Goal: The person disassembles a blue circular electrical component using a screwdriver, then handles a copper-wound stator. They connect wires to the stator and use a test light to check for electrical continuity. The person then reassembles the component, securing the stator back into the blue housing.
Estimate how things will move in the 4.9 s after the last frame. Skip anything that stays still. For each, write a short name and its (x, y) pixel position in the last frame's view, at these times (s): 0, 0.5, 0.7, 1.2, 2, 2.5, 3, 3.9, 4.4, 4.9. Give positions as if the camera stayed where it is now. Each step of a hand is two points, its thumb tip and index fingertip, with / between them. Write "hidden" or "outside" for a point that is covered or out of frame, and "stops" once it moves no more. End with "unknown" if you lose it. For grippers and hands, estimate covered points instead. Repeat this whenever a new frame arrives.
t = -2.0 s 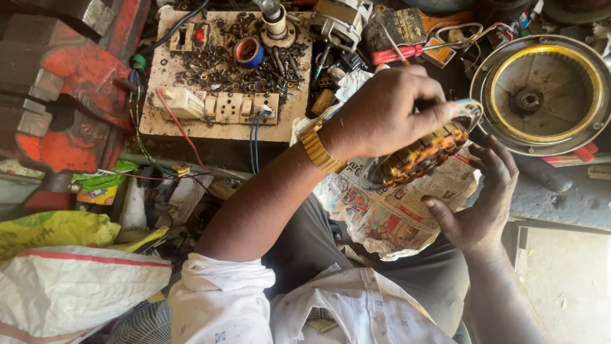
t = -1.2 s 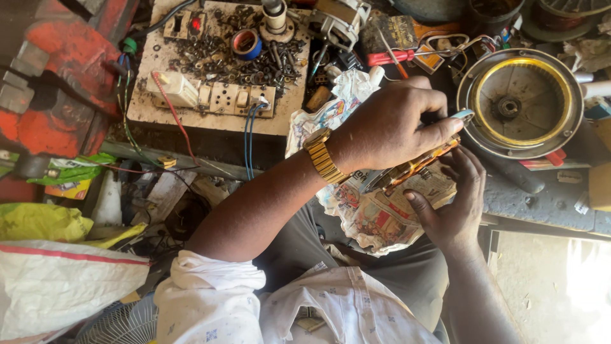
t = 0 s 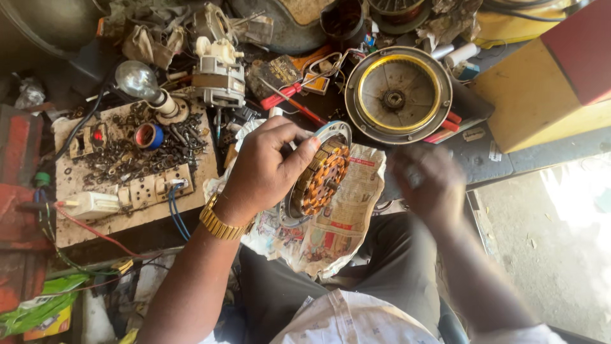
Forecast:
copper-wound stator in blue housing: (317, 175) (315, 185) (319, 186) (317, 182) (325, 180) (328, 184) (327, 186) (314, 185) (306, 183) (308, 181)
left hand: (317, 142)/(309, 144) (317, 155)/(305, 159) (318, 155)/(309, 157) (308, 141)/(305, 143) (304, 130)/(318, 132) (302, 135)/(318, 136) (304, 137)/(320, 138) (265, 143)/(283, 141) (258, 146)/(271, 145) (260, 144)/(272, 147)
right hand: (394, 167)/(398, 152) (380, 185)/(391, 169) (351, 218)/(359, 197) (338, 224)/(346, 196) (342, 220)/(350, 190) (344, 224)/(351, 190) (341, 226)/(352, 191) (347, 218)/(356, 185) (337, 209)/(347, 175) (353, 195)/(360, 168)

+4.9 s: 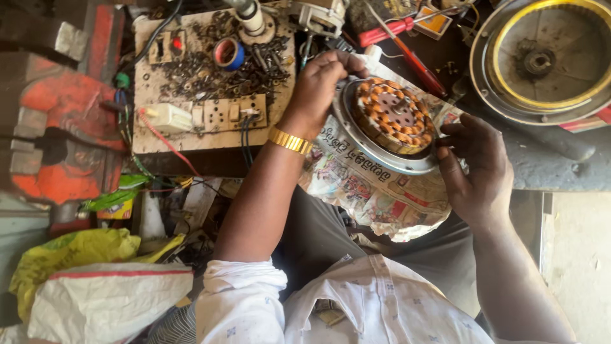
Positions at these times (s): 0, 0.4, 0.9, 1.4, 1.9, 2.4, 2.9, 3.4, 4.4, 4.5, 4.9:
copper-wound stator in blue housing: (390, 121) (387, 116) (382, 116) (374, 120) (365, 124) (351, 140) (362, 141) (373, 135) (385, 145) (386, 146) (393, 152)
left hand: (342, 64)/(356, 70) (341, 66)/(354, 73) (342, 70)/(355, 76) (329, 78)/(346, 76) (321, 81)/(335, 79) (309, 95)/(318, 93) (307, 85)/(315, 85) (310, 87)/(315, 79) (336, 135)/(338, 115) (346, 141)/(348, 120) (358, 166)/(363, 145)
right hand: (442, 149)/(464, 118) (413, 175)/(456, 118) (413, 161)/(454, 115) (402, 168)/(450, 119) (393, 177)/(431, 130) (377, 194)/(419, 154) (397, 207)/(440, 136) (411, 191)/(436, 132) (423, 177)/(438, 135) (423, 176)/(439, 135) (424, 167)/(435, 136)

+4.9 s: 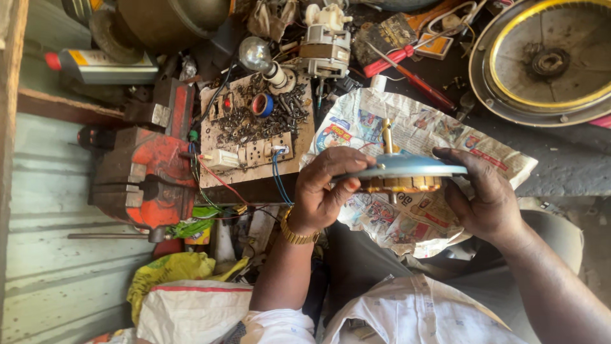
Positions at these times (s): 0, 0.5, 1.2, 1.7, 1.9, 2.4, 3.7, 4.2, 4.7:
copper-wound stator in blue housing: (401, 172) (411, 187) (422, 172) (428, 169) (431, 162) (417, 146) (406, 144) (395, 139) (404, 135)
left hand: (359, 185)/(362, 168) (373, 218)/(376, 199) (378, 199)/(386, 182) (387, 196)/(396, 178) (390, 184)/(401, 165) (385, 153)/(397, 132) (376, 138)/(389, 117) (374, 133)/(364, 91) (372, 129)/(373, 92)
right hand: (446, 186)/(447, 155) (450, 184)/(456, 153) (443, 174)/(461, 133) (447, 169)/(467, 126) (446, 165)/(470, 122) (450, 166)/(472, 117) (437, 169)/(447, 127) (435, 167)/(437, 135) (439, 165)/(439, 138)

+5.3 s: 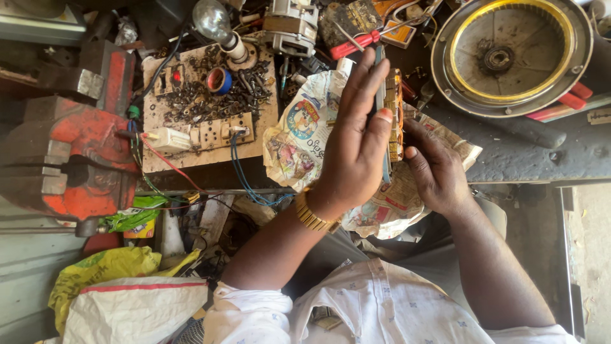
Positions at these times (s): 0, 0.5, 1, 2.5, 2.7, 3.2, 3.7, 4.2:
copper-wound stator in blue housing: (390, 117) (399, 113) (385, 123) (371, 135) (379, 142) (370, 148) (363, 142) (363, 117)
left hand: (383, 111)/(382, 70) (407, 125)/(399, 71) (385, 132)/(382, 75) (339, 144)/(342, 131) (344, 156)/(346, 149) (330, 161)/(332, 161) (320, 145)/(314, 141) (350, 98)/(357, 84)
right hand: (409, 150)/(409, 121) (409, 151)/(410, 123) (402, 158)/(404, 126) (405, 165)/(423, 131) (409, 164)/(425, 139) (406, 165)/(421, 151) (403, 164)/(410, 152) (405, 139)/(407, 120)

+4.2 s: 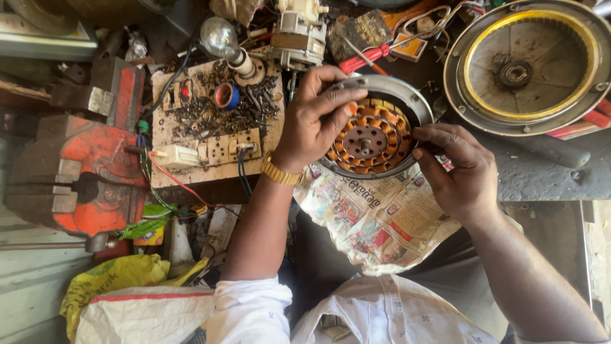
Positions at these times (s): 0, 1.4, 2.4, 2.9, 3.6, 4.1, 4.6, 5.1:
copper-wound stator in blue housing: (370, 129) (381, 108) (412, 120) (434, 120) (394, 105) stops
pair of blue test wires: (243, 177) (243, 177) (243, 177) (243, 177) (296, 197) (325, 228) (341, 270) (331, 271)
left hand: (356, 110)/(364, 95) (342, 80)/(345, 69) (358, 96)/(368, 99) (410, 113)/(403, 90) (313, 197)/(313, 195) (343, 223)/(365, 223) (333, 252)/(356, 268) (283, 239)/(298, 253)
right hand: (415, 152)/(417, 133) (452, 131)/(454, 106) (484, 88)/(483, 67) unknown

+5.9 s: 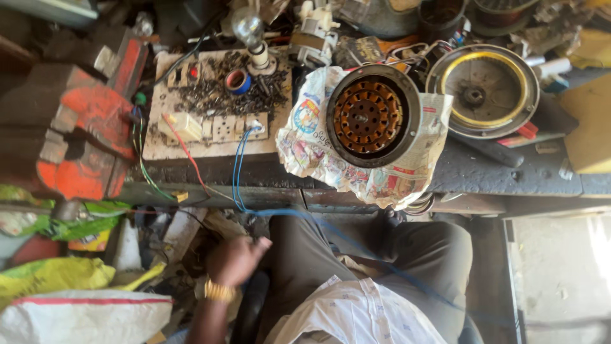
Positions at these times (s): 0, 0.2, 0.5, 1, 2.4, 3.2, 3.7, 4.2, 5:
copper-wound stator in blue housing: (372, 115) (372, 115) (372, 115) (372, 115) (386, 91) (364, 88) (340, 106) (339, 111) (350, 128)
pair of blue test wires: (310, 220) (336, 205) (332, 206) (360, 215) (418, 264) (385, 232) (388, 246) (374, 247) (315, 208)
red and black hand tool: hidden hidden (535, 208) (458, 238) (415, 238) (397, 202) (395, 227) (387, 234) (373, 250)
left hand: (270, 238)/(253, 252) (384, 272)/(384, 234) (507, 211)/(498, 181) (444, 246)/(443, 234) (373, 104)/(375, 90) (435, 112)/(436, 99) (418, 117)/(419, 110) (408, 113)/(409, 109) (395, 227)/(396, 215)
right hand: (610, 253)/(596, 241) (542, 249)/(533, 239) (397, 248)/(397, 239) (527, 208)/(506, 192) (440, 209)/(429, 203) (419, 169)/(414, 152) (426, 208)/(416, 198) (415, 221)/(407, 215) (383, 236)/(380, 232)

